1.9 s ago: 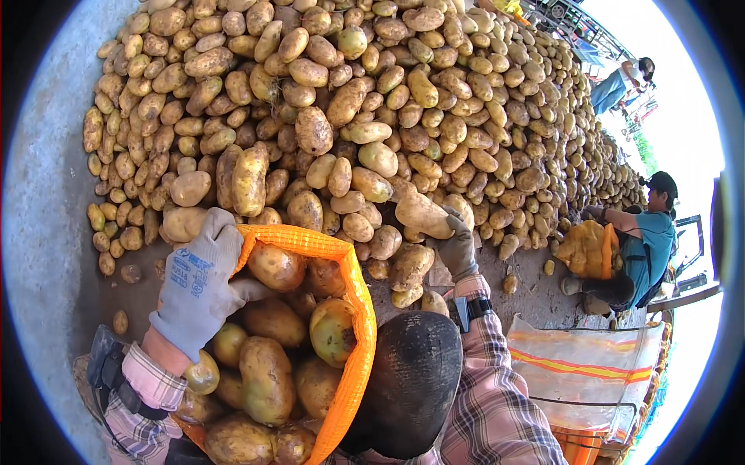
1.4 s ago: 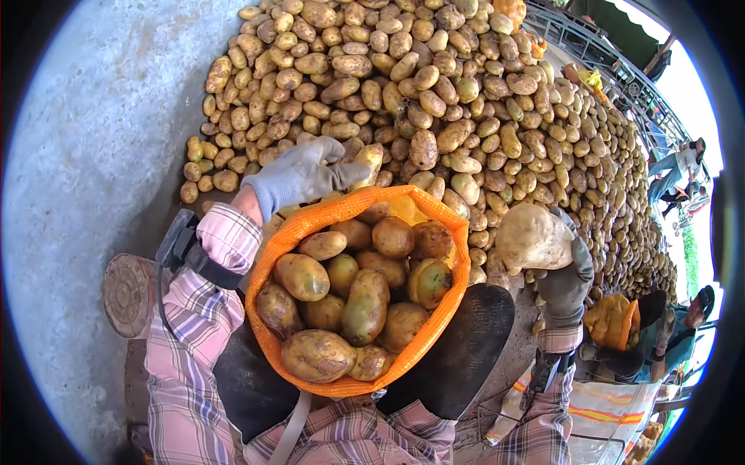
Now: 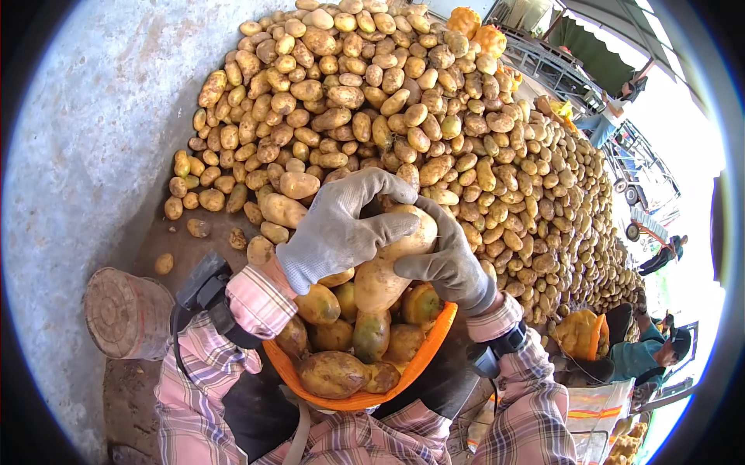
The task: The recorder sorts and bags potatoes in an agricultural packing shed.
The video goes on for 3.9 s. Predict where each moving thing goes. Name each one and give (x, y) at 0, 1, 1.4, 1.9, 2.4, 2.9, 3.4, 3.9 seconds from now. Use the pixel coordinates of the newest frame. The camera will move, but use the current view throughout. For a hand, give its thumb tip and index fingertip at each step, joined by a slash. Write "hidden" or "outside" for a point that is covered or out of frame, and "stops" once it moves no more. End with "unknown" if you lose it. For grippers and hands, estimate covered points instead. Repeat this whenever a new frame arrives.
orange mesh bag: (359, 331) (356, 313) (347, 312) (345, 324) (349, 306) (344, 306) (338, 308) (333, 310)
long pale potato: (403, 235) (404, 236) (341, 230) (339, 228) (337, 226) (341, 218) hidden hidden
left hand: (406, 216)/(408, 190) (332, 230)/(326, 221) (314, 205)/(325, 201) (341, 233)/(337, 217) (348, 204)/(329, 194) (345, 210)/(332, 190) (347, 220)/(339, 199) (323, 225)/(328, 210)
right hand: (401, 267)/(402, 197) (410, 256)/(408, 199) (348, 253)/(334, 208) (346, 245)/(333, 205) (348, 223)/(360, 202) (382, 291)/(373, 268) (367, 251)/(370, 218) (333, 250)/(340, 219)

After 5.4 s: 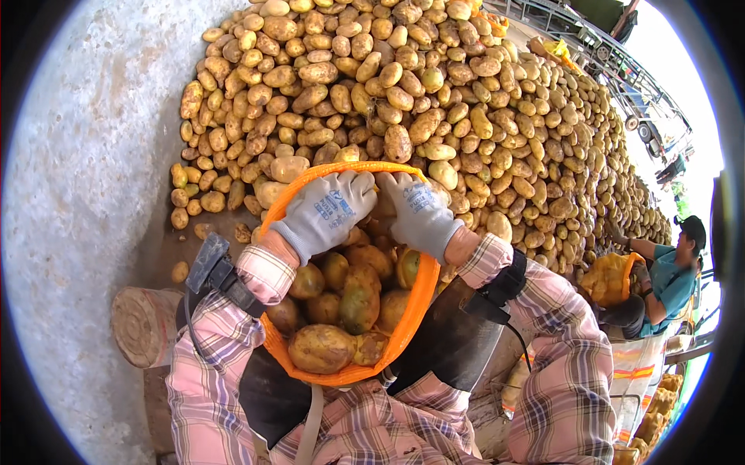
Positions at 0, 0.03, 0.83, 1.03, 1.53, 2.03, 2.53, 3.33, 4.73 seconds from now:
orange mesh bag: (347, 277) (347, 278) (345, 277) (343, 276) (334, 271) (347, 264) (357, 267) (365, 261) (358, 269)
large reddish-brown potato: hidden hidden hidden hidden hidden hidden (501, 215) (379, 242) (379, 242)
left hand: (358, 213)/(363, 199) (358, 213)/(360, 196) (352, 219)/(351, 184) (354, 225)/(352, 186) (359, 224)/(354, 181) (350, 230)/(349, 188) (380, 206)/(375, 186) (353, 230)/(369, 209) (297, 215)/(288, 199)
right hand: (394, 227)/(388, 192) (393, 223)/(387, 187) (388, 223)/(386, 197) (396, 218)/(391, 192) (478, 191)/(472, 167) (428, 251)/(437, 231) (522, 210)/(510, 189) (459, 174)/(455, 155) (376, 210)/(351, 202)

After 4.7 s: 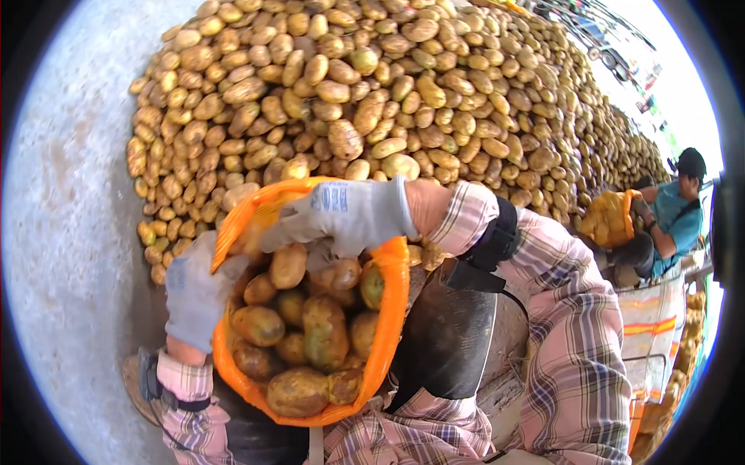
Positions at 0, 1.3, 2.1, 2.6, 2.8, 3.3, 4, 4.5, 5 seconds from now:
orange mesh bag: (312, 302) (285, 322) (296, 318) (282, 314) (277, 316) (276, 323) (269, 342) (277, 331) (269, 325)
large round pale potato: hidden (322, 265) (204, 275) (208, 291) stops
large round yellowish potato: hidden hidden hidden hidden hidden (416, 192) (220, 342) (193, 338) (194, 351)
left hand: (232, 266)/(219, 251) (207, 293)/(201, 289) (192, 288)/(182, 288) (198, 343)/(175, 317) (199, 355)/(184, 334) (216, 380)/(191, 351) (184, 345)/(185, 350) (185, 349)/(182, 357) (169, 385)/(151, 371)
right hand: (304, 242)/(273, 243) (363, 295)/(329, 186) (218, 297)/(202, 265) (410, 201)/(402, 180) (396, 222)/(395, 188) (418, 212)/(413, 187) (223, 349)/(222, 300) (211, 355)/(184, 322) (399, 189)/(390, 173)

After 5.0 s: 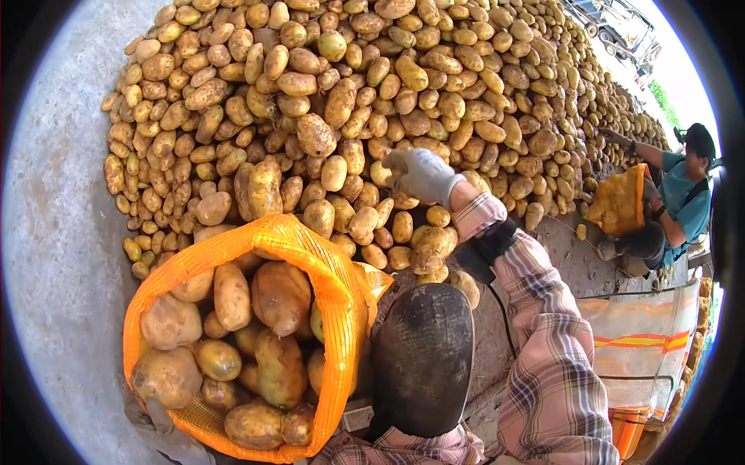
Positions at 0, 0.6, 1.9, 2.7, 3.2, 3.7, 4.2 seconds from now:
orange mesh bag: (247, 339) (242, 353) (257, 342) (246, 348) (245, 333) (258, 353) (237, 358)
pale oval potato: hidden (300, 215) (224, 358) stops
slender tan potato: hidden hidden (399, 192) (203, 358) (183, 357) stops
large dirty brown potato: hidden hidden hidden hidden hidden (400, 197) (222, 329)
left hand: (150, 401)/(136, 386) (160, 392)/(158, 396) (176, 395)/(143, 374) (189, 376)/(167, 373) (174, 420)/(146, 392) (197, 430)/(175, 410) (232, 416)/(237, 406)
right hand: (386, 182)/(377, 164) (316, 243)/(268, 193) (397, 194)/(394, 178) (229, 352)/(189, 342) (424, 184)/(412, 168) (395, 206)/(398, 179) (306, 336)/(228, 233)

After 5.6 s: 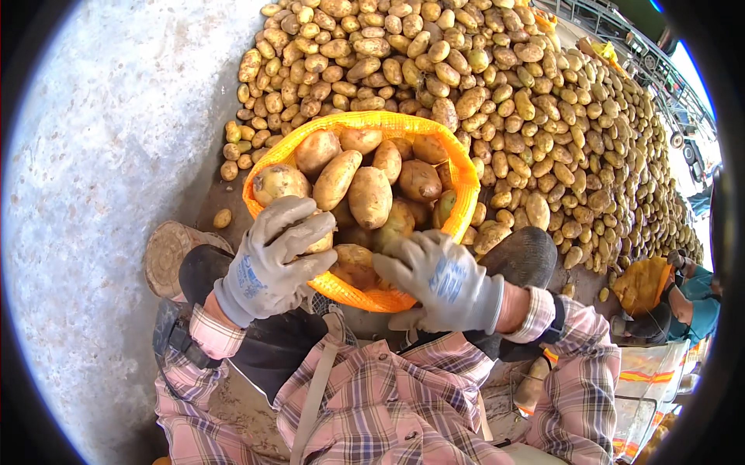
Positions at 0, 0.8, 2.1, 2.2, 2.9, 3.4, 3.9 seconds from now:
orange mesh bag: (363, 212) (341, 222) (349, 226) (347, 238) (363, 222) (347, 217) (355, 215)
mottled brown potato: (312, 236) hidden (290, 243) stops
yellow potato: hidden hidden hidden (463, 216) (338, 212) (333, 223) (333, 223)
left hand: (318, 270)/(325, 260) (314, 296)/(323, 266) (316, 293)/(326, 289) (315, 301)/(327, 295) (329, 311)/(352, 285) (318, 308)/(336, 287) (323, 307)/(318, 295)
right hand: (400, 298)/(381, 255) (537, 212)/(540, 188) (461, 222)/(469, 206) (469, 220)/(475, 206) (355, 235)/(337, 181) (396, 190)/(369, 162) (451, 215)/(454, 202)

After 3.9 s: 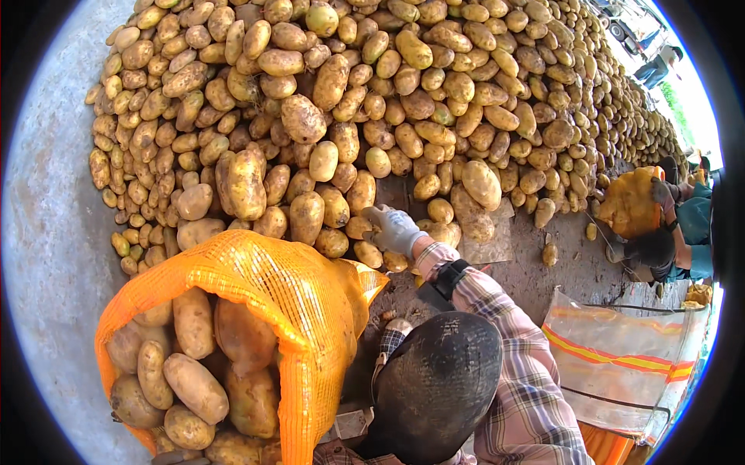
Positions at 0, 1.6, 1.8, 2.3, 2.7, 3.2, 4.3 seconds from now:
orange mesh bag: (227, 349) (230, 346) (235, 349) (226, 363) (228, 330) (228, 330) (239, 355)
large pale oblong potato: hidden (482, 308) (494, 300) (518, 283) hidden (185, 387) (87, 417)
left hand: outside outside outside/(231, 461) outside/(278, 458) (134, 429)/(273, 421) (189, 359)/(173, 292) (119, 413)/(94, 323)
right hand: (370, 236)/(369, 214) (572, 314)/(584, 291) (465, 275)/(473, 264) (536, 258)/(530, 244) unknown

